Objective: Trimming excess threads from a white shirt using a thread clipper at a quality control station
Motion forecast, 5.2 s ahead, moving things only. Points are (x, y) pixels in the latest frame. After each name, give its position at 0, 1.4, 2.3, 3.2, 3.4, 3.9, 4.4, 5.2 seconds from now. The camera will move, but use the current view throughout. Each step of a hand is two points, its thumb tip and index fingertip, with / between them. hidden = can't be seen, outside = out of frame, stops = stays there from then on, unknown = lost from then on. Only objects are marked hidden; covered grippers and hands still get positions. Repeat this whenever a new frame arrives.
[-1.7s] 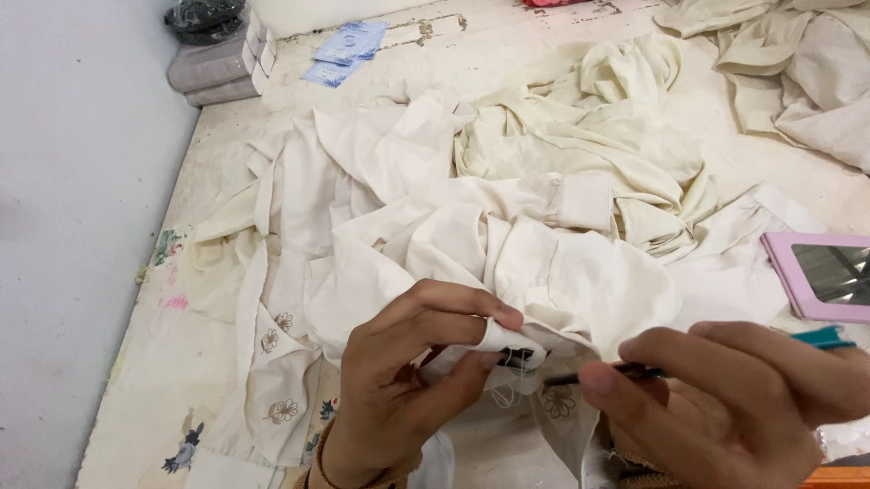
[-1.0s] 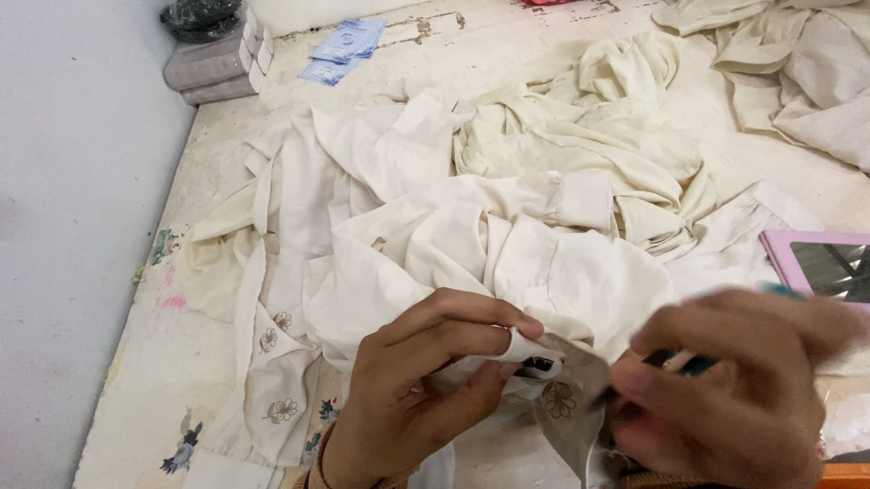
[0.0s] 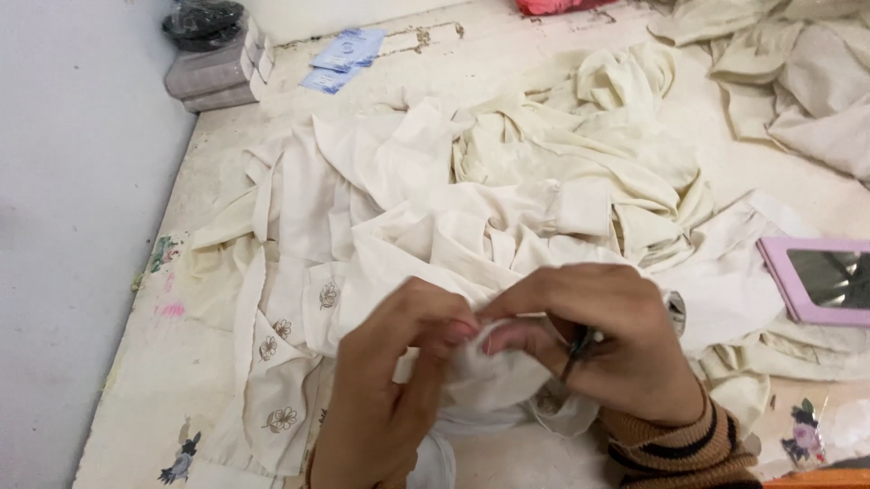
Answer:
teal-handled thread clipper: (587, 337) (596, 433) (601, 341) (595, 356) (661, 353) (602, 355) (528, 302) (541, 299)
left hand: (448, 322)/(470, 331) (498, 360)/(498, 340) (490, 343)/(470, 346) (484, 328)/(471, 320) (456, 311)/(457, 313) (459, 305)/(473, 320) (461, 319)/(467, 324) (457, 319)/(454, 324)
right hand: (487, 338)/(481, 305) (545, 387)/(528, 364) (601, 355)/(567, 303) (529, 332)/(525, 327) (604, 319)/(576, 327) (517, 343)/(523, 324) (499, 310)/(506, 299) (516, 308)/(517, 313)

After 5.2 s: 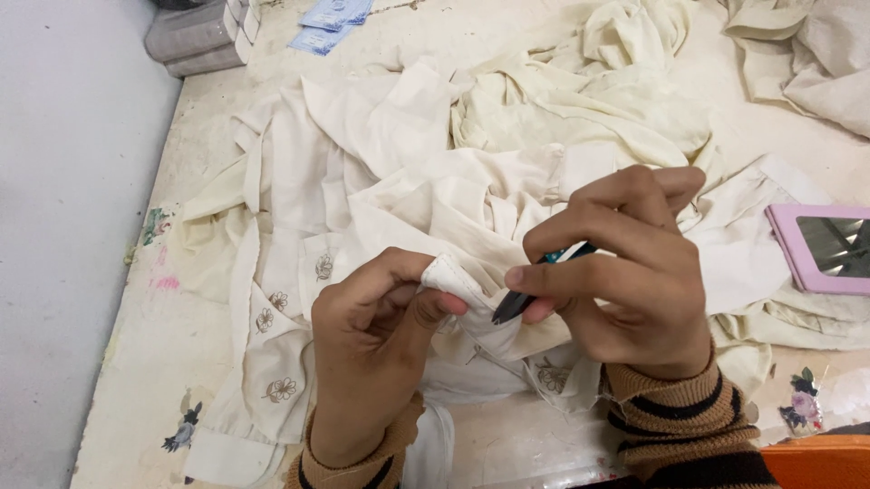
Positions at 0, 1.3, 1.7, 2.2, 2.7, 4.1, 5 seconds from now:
white shirt with embroidered flowers: (449, 238) (452, 239) (442, 240) (442, 244) (433, 243) (428, 248) (408, 257)
teal-handled thread clipper: (546, 268) (600, 308) (621, 330) (587, 346) (556, 361) (551, 268) (604, 355)
left hand: (455, 290)/(452, 295) (422, 274)/(412, 276) (392, 270)/(380, 272) (350, 261)/(335, 263) (422, 293)/(410, 289) (381, 291)/(369, 286) (334, 287)/(265, 292)
right hand: (519, 277)/(519, 282) (520, 326)/(536, 275) (523, 332)/(542, 308) (535, 392)/(520, 397) (507, 306)/(501, 317) (522, 264)/(521, 273) (546, 312)/(513, 302)

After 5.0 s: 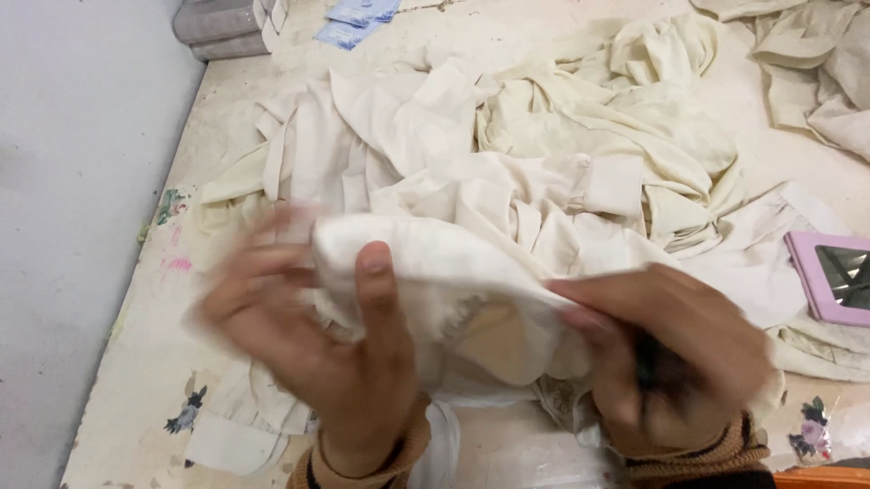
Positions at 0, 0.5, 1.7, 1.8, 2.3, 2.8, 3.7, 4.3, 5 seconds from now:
white shirt with embroidered flowers: (462, 251) (476, 250) (515, 260) (523, 247) (530, 248) (491, 246) (488, 248) (482, 249) (492, 248)
teal-handled thread clipper: (652, 364) (806, 282) (731, 241) (672, 271) (686, 296) (692, 369) (661, 315) (664, 357) (647, 358)
left hand: (393, 275)/(323, 274) (434, 267)/(445, 323) (341, 252)/(343, 199) (451, 247)/(444, 214) (513, 332)/(512, 348) (480, 292)/(444, 346) (510, 312)/(511, 330) (512, 314)/(523, 306) (530, 338)/(550, 285)
right hand: (591, 317)/(560, 305) (721, 196)/(862, 166) (705, 172)/(686, 189) (634, 232)/(622, 225) (622, 265)/(640, 250) (616, 389)/(605, 325) (683, 316)/(644, 296) (638, 361)/(623, 330) (656, 388)/(620, 321)

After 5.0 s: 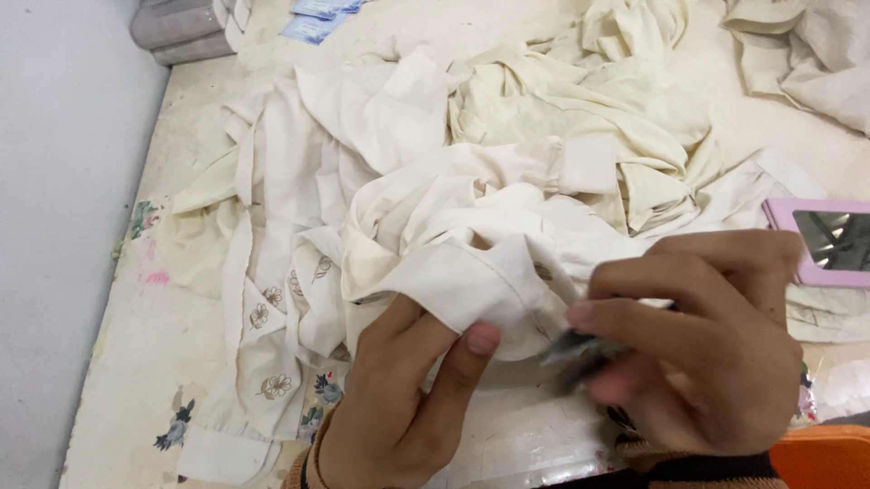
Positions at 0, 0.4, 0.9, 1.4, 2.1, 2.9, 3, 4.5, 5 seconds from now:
white shirt with embroidered flowers: (443, 242) (464, 240) (441, 240) (444, 237) (460, 238) (448, 238) (446, 243) (453, 243) (463, 246)
teal-handled thread clipper: (605, 342) (600, 317) (600, 284) (639, 311) (710, 370) (825, 352) (689, 403) (678, 232) (578, 265)
left hand: (484, 332)/(506, 274) (485, 320)/(508, 269) (469, 324)/(495, 268) (473, 323)/(495, 279) (508, 318)/(501, 290) (500, 319)/(488, 300) (503, 315)/(496, 308) (464, 320)/(442, 364) (470, 335)/(487, 339)
right hand: (612, 372)/(580, 306) (593, 302)/(573, 295) (574, 278)/(566, 285) (603, 340)/(613, 295) (603, 314)/(627, 329) (658, 281)/(673, 252) (553, 386)/(569, 284) (715, 219)/(672, 184) (567, 271)/(544, 248)

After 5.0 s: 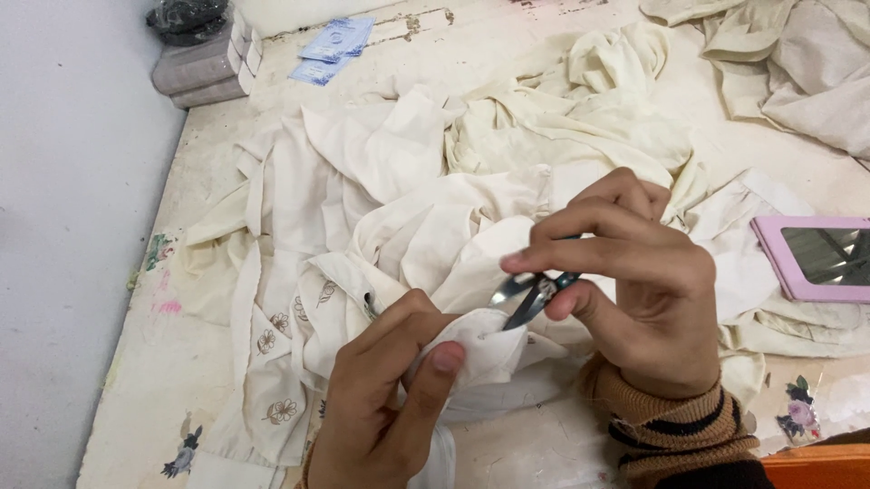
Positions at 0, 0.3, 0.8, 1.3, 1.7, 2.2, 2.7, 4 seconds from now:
teal-handled thread clipper: (546, 283) (541, 285) (558, 276) (548, 276) (554, 277) (548, 288) (578, 283) (608, 381)
left hand: (453, 346)/(471, 352) (447, 343)/(483, 335) (451, 336)/(471, 340) (467, 317)/(464, 344) (464, 331)/(450, 376) (468, 334)/(444, 377) (462, 334)/(448, 377) (482, 364)/(434, 397)
right hand: (537, 288)/(518, 269) (536, 292)/(514, 268) (544, 289)/(523, 264) (535, 265)/(525, 261) (552, 251)/(516, 273) (556, 261)/(510, 287) (577, 289)/(537, 271) (511, 349)/(517, 320)

